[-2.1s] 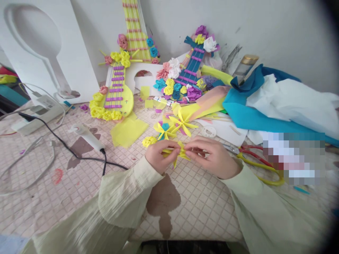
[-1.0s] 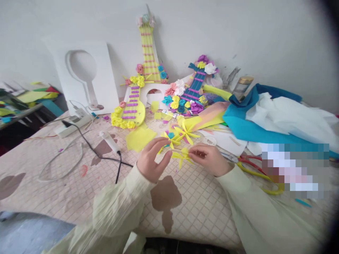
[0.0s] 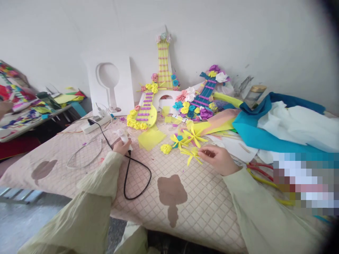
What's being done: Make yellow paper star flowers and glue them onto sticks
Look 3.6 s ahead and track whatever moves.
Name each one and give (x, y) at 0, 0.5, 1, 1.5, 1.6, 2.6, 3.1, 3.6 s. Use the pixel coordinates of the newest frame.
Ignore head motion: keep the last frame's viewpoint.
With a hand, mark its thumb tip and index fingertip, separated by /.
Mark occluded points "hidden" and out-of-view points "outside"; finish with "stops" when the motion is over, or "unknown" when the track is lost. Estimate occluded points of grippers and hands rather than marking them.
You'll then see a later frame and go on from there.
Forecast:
white hot glue gun: (123, 138) (158, 161) (182, 177) stops
left hand: (131, 140)/(130, 142) (160, 172)/(162, 166) (176, 183)/(177, 175) (176, 183)/(177, 177) (177, 182)/(177, 177) (178, 182)/(176, 178) (177, 182)/(175, 180) (178, 182)/(173, 182)

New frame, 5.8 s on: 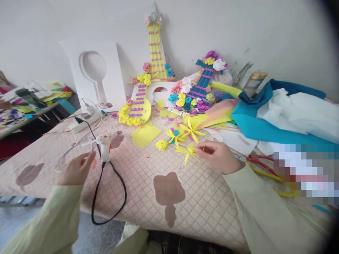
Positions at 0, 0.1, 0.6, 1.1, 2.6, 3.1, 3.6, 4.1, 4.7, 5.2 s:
yellow paper star flower: (189, 152) (189, 153) (185, 155) (184, 156) (180, 155) (180, 153) (180, 154) (178, 155) (174, 151) (179, 163)
thin wooden stick: hidden hidden hidden hidden (188, 154) (188, 153) (189, 153) (188, 157) (198, 149) (207, 153)
right hand: (198, 151)/(196, 151) (197, 151)/(195, 151) (195, 154)/(193, 154) (193, 156)/(191, 155) (193, 156)/(188, 157) (193, 155)/(189, 155) (193, 157)/(190, 156) (191, 158)/(187, 158) (208, 153)/(206, 152) (185, 157)/(185, 158)

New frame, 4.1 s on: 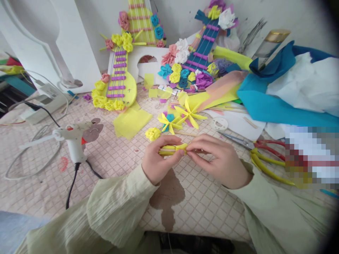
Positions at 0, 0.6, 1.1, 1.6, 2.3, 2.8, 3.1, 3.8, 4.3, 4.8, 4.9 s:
yellow paper star flower: (174, 149) (168, 143) (176, 160) (175, 160) (182, 168) (173, 151) (176, 150) (180, 139) (185, 148) (183, 151) (183, 151)
thin wooden stick: (187, 150) (197, 137) (211, 143) (235, 153) (225, 153) (213, 147) (208, 144) (198, 138) (191, 141) (188, 144) (187, 145)
left hand: (185, 152)/(181, 142) (177, 145)/(169, 131) (184, 164)/(182, 132) (182, 163)/(183, 132) (189, 174)/(187, 138) (184, 155)/(176, 127) (184, 156)/(179, 131) (185, 135)/(180, 138) (185, 146)/(186, 142) stops
right hand: (192, 152)/(187, 153) (211, 143)/(209, 141) (183, 152)/(183, 152) (180, 153)/(179, 156) (296, 81)/(305, 102) (182, 150)/(182, 146) (180, 143)/(180, 146) (207, 140)/(203, 142) (195, 145)/(188, 142) (192, 147)/(189, 147) (191, 147)/(189, 147)

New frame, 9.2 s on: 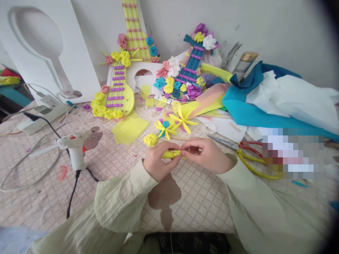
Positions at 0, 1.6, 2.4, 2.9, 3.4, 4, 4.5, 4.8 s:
white hot glue gun: (76, 147) (76, 147) (71, 146) (161, 185) (166, 183) stops
left hand: (180, 156)/(180, 150) (168, 151)/(171, 141) (91, 152)/(87, 156) (153, 189)/(155, 181) (158, 187)/(159, 182) (158, 187)/(157, 187) (161, 189)/(159, 186) (160, 188)/(159, 183)

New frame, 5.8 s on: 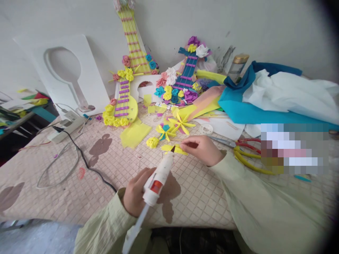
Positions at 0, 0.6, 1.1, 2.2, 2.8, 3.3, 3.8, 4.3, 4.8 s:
white hot glue gun: (158, 179) (79, 152) (83, 154) stops
left hand: (156, 184)/(157, 177) (92, 155)/(89, 164) (100, 179)/(100, 173) (180, 153)/(174, 148) (179, 153)/(177, 147) (180, 156)/(178, 148) (179, 154)/(177, 148) (180, 155)/(177, 147) (177, 152)/(173, 147)

